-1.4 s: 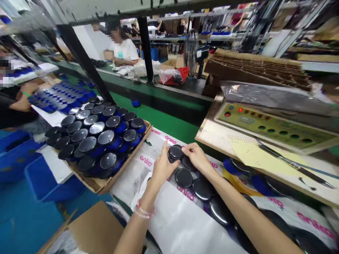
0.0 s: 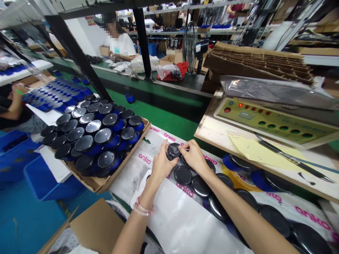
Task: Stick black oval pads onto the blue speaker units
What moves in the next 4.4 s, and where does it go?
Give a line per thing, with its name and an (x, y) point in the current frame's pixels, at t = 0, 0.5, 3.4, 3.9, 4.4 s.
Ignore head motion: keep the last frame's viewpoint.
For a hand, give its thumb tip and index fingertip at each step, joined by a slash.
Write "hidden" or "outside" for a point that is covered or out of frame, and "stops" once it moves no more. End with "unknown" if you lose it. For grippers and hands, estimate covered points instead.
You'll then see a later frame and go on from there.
blue speaker unit: (174, 152) (179, 150) (179, 111) (182, 115) (166, 109)
blue speaker unit: (185, 161) (185, 161) (185, 161) (185, 161) (187, 154)
left hand: (176, 158)/(167, 139) (177, 157)/(171, 141) (175, 116)/(174, 108) (180, 125)/(180, 122) (218, 180)/(208, 156)
right hand: (179, 145)/(181, 146) (200, 164)/(201, 162) unknown

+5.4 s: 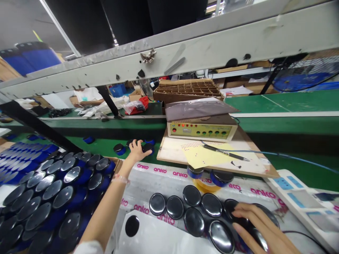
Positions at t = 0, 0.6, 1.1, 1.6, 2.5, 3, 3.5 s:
blue speaker unit: (157, 204) (154, 168) hidden hidden hidden hidden hidden
blue speaker unit: (175, 207) (166, 169) hidden hidden hidden hidden hidden
blue speaker unit: (194, 222) (195, 221) (194, 222) (198, 239) (275, 154) (287, 161) (287, 161)
blue speaker unit: (212, 205) (212, 205) (212, 205) (212, 205) (167, 172) hidden hidden
blue speaker unit: (266, 216) (266, 216) (266, 216) (266, 216) (266, 216) (266, 216) (260, 212)
blue speaker unit: (221, 236) (221, 236) (221, 236) (221, 236) (221, 236) (221, 236) (262, 247)
left hand: (151, 151)/(148, 145) (170, 174)/(165, 160) (166, 153)/(164, 146) (201, 201)/(204, 193) (171, 176)/(165, 163) (177, 156)/(176, 150) (173, 161)/(171, 155)
right hand: (237, 227)/(233, 212) (186, 235)/(189, 206) (188, 237)/(192, 207) outside/(195, 225) (265, 157)/(261, 148) outside (229, 219)/(233, 202)

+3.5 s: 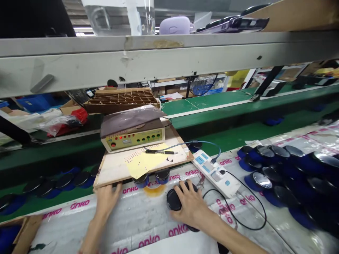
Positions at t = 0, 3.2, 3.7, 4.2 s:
blue speaker unit: (259, 182) (259, 182) (259, 182) (263, 188)
right hand: (171, 212)/(173, 193) (197, 237)/(188, 223) (276, 190)/(273, 186) (253, 191)/(258, 180)

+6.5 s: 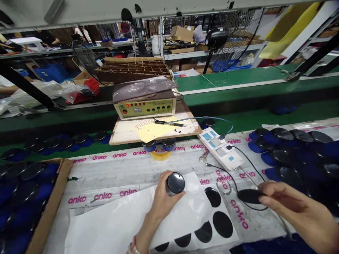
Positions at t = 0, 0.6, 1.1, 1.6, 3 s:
blue speaker unit: (175, 183) (188, 189) (188, 190) (188, 190) (186, 192)
black oval pad: (251, 196) (190, 189) (190, 190) (189, 190) (186, 192)
left hand: (182, 190)/(173, 172) (192, 197)/(182, 171) stops
right hand: (249, 198)/(254, 199) (203, 179)/(201, 185) (203, 180)/(205, 191) (203, 181)/(205, 190) (190, 182)/(199, 173)

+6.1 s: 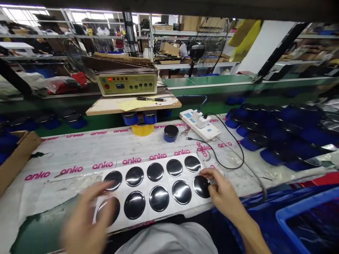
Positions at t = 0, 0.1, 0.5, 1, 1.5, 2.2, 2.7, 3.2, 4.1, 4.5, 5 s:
white sheet full of black pads: (156, 187) (154, 189) (159, 179) stops
right hand: (213, 186)/(203, 173) (213, 186)/(203, 169) (216, 187)/(206, 165) (218, 185)/(207, 166) (218, 184)/(207, 166) (209, 178)/(203, 170) (208, 178)/(202, 169) (202, 180)/(197, 165) (183, 177)/(181, 162) (182, 176)/(181, 162) (194, 179)/(184, 161)

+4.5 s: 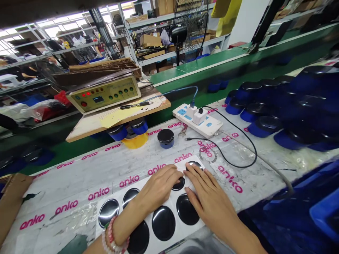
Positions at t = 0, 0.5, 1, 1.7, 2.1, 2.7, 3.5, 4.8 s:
left hand: (176, 181)/(184, 178) (168, 198)/(179, 192) (188, 195)/(193, 187) (141, 208)/(133, 220) (162, 205)/(175, 196) (159, 213)/(174, 208) (156, 183)/(167, 175) (105, 200)/(95, 210)
right hand: (187, 189)/(182, 171) (202, 188)/(186, 169) (200, 179)/(186, 166) (202, 180)/(186, 166) (182, 191)/(168, 178) (180, 191)/(167, 179) (177, 192)/(167, 179) (176, 192)/(167, 179)

